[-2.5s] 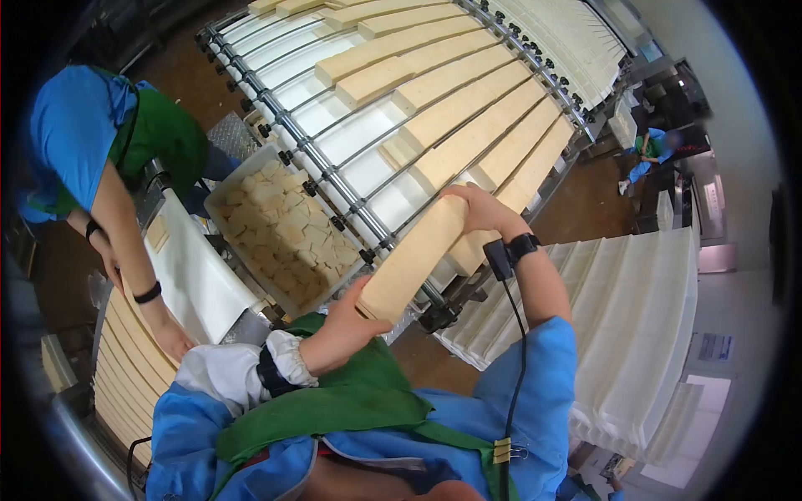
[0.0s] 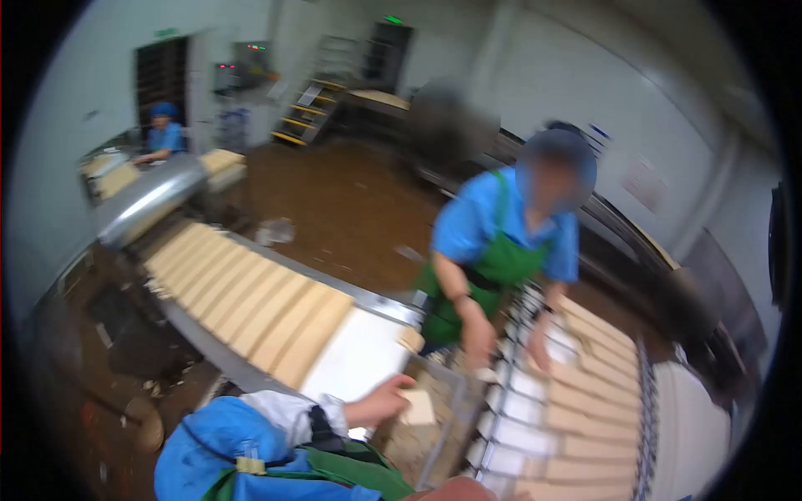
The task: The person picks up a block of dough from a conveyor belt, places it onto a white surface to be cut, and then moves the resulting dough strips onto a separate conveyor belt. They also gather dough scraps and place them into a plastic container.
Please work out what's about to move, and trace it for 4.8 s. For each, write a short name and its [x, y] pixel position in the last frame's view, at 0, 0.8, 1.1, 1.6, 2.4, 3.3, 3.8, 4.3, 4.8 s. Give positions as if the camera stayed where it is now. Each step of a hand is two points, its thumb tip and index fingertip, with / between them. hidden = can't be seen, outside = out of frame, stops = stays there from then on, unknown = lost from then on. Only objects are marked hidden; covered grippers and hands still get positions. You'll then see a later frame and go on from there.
long dough strip stack: [288, 327] [288, 327] [288, 327] [288, 327] [287, 316] [333, 346] [415, 396] [506, 429] [532, 434]

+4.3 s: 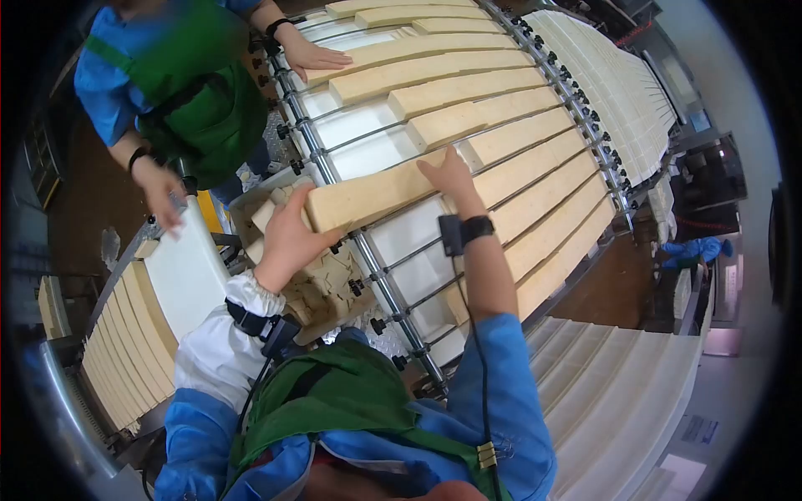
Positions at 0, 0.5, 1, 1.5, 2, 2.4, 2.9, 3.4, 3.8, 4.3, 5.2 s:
long dough strip stack: [373, 197] [410, 178] [421, 175] [442, 167] stops
long dough strip stack: [138, 332] [138, 332] [138, 332] [138, 332] [138, 332] [166, 319] [166, 325] [200, 307] [233, 299] [375, 250] [422, 229]
small dough scrap: hidden [352, 202] [308, 220] hidden hidden hidden hidden hidden hidden hidden hidden
left hand: [335, 232]/[311, 181] [343, 205]/[326, 179] [295, 228]/[278, 191] [270, 286]/[255, 260] [200, 337]/[181, 321] [188, 382]/[170, 374] [174, 382]/[168, 365] [194, 371]/[173, 345] [205, 349]/[188, 320] [321, 315]/[300, 266] [378, 267]/[354, 227]
right hand: [422, 165]/[449, 146] [362, 214]/[375, 208] [374, 230]/[394, 192] [432, 270]/[457, 236] [385, 248]/[408, 209] [141, 309]/[129, 290] [126, 297]/[120, 276] [187, 287]/[196, 242] [259, 280]/[241, 259] [425, 227]/[429, 201] [424, 229]/[444, 217]

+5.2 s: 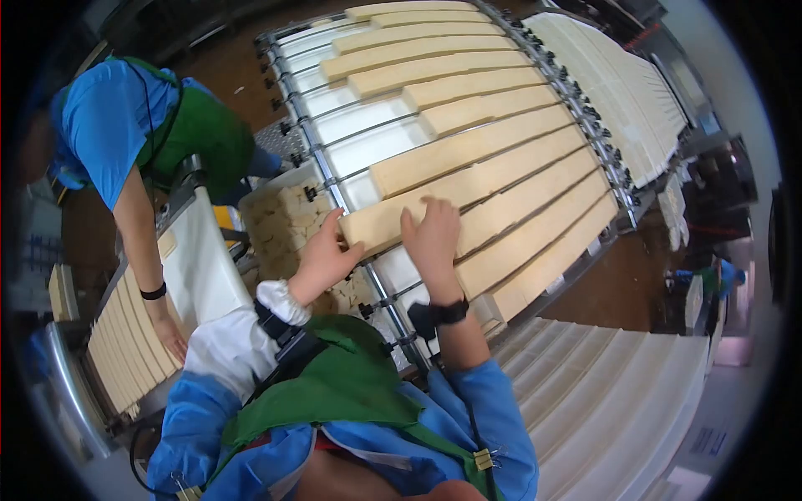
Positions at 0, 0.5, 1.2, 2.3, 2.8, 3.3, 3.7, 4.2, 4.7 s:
long dough strip stack: [407, 215] [417, 210] [451, 189] stops
long dough strip stack: [142, 323] [142, 323] [142, 323] [164, 304] [172, 312] [185, 300] [207, 297] [308, 171] [370, 139]
left hand: [361, 247]/[341, 211] [336, 245]/[326, 217] [270, 273]/[257, 248] [190, 354]/[173, 345] [185, 359]/[180, 346] [179, 354]/[165, 328] [196, 334]/[182, 317] [260, 218]/[240, 185] [331, 154]/[311, 138]
right hand: [405, 213]/[425, 202] [348, 246]/[373, 216] [423, 258]/[447, 227] [199, 265]/[191, 236] [142, 285]/[131, 260] [168, 251]/[172, 222] [219, 278]/[205, 253] [363, 157]/[352, 120] [363, 136]/[379, 132]

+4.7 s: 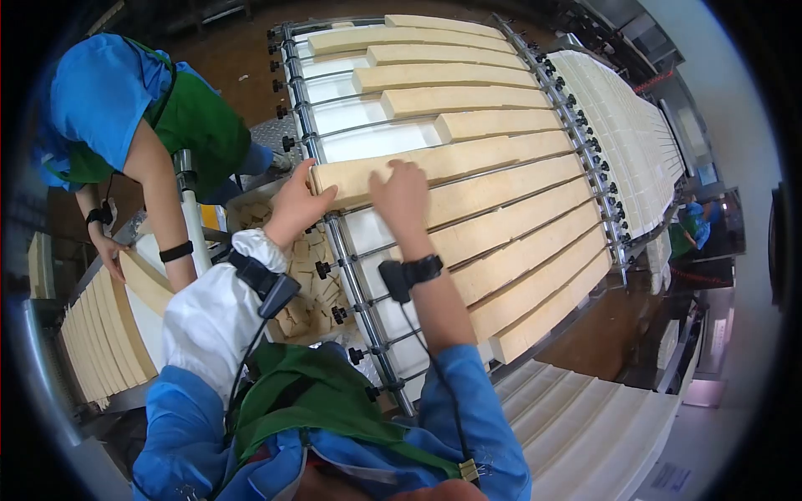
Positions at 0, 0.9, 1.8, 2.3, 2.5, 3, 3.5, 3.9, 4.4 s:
long dough strip stack: [380, 175] [424, 169] stops
long dough strip stack: [123, 323] [123, 323] [123, 323] [147, 309] [153, 313] [155, 313] [195, 315] [268, 332] [418, 399]
left hand: [336, 190]/[314, 164] [250, 247]/[239, 222] [185, 339]/[178, 324] [158, 375]/[142, 364] [155, 377]/[143, 361] [145, 373]/[142, 354] [168, 364]/[149, 334] [209, 379]/[198, 333] [369, 473]/[380, 435]
right hand: [374, 174]/[392, 170] [364, 229]/[395, 197] [363, 216]/[397, 180] [118, 300]/[108, 280] [114, 290]/[107, 268] [112, 281]/[115, 259] [191, 316]/[182, 283] [300, 351]/[298, 323] [471, 397]/[468, 366]

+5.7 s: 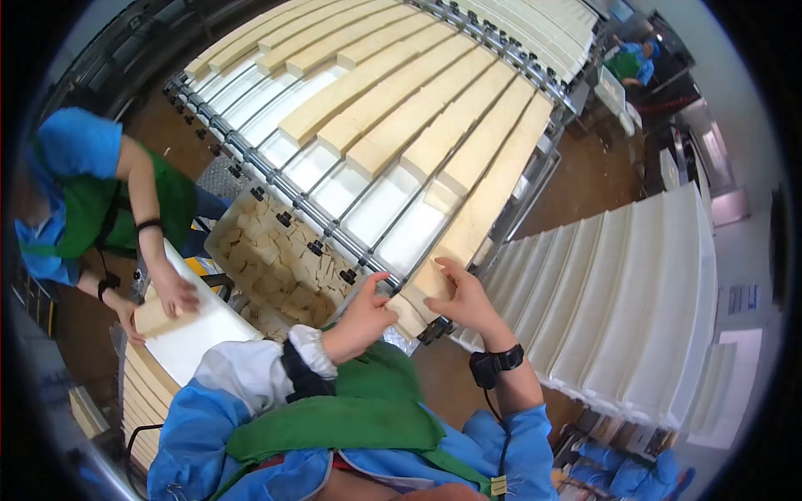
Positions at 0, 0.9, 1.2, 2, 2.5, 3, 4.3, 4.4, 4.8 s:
long dough strip stack: [454, 250] [486, 201] stops
small dough scrap: [406, 314] [270, 295] [227, 279] hidden hidden hidden hidden hidden hidden
left hand: [394, 315]/[388, 274] [255, 305]/[240, 274] [209, 296]/[189, 269] [176, 335]/[170, 321] [179, 344]/[175, 331] [184, 343]/[180, 332] [191, 345]/[188, 332] unknown
right hand: [427, 305]/[438, 263] [390, 187]/[419, 146] [407, 238]/[445, 191] [439, 283]/[456, 233] [355, 273]/[381, 240] stops

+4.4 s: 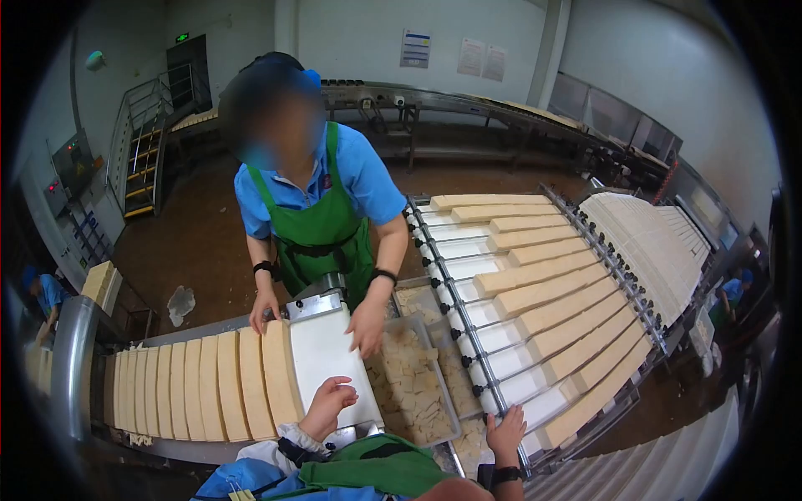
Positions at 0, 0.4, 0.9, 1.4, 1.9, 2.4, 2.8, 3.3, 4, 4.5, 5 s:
long dough strip stack: [254, 382] [254, 382] [254, 382] [254, 382] [254, 382] [256, 373] [261, 371] [319, 369] [519, 412] [546, 405] [567, 392]
right hand: [490, 416]/[515, 407] [490, 416]/[515, 407] [490, 416]/[514, 407] [490, 417]/[514, 407] [403, 397]/[404, 371] [257, 351]/[260, 328] [257, 341]/[261, 322] [350, 369]/[355, 333] [550, 415]/[544, 391] [558, 375]/[569, 388] [558, 380]/[570, 372]

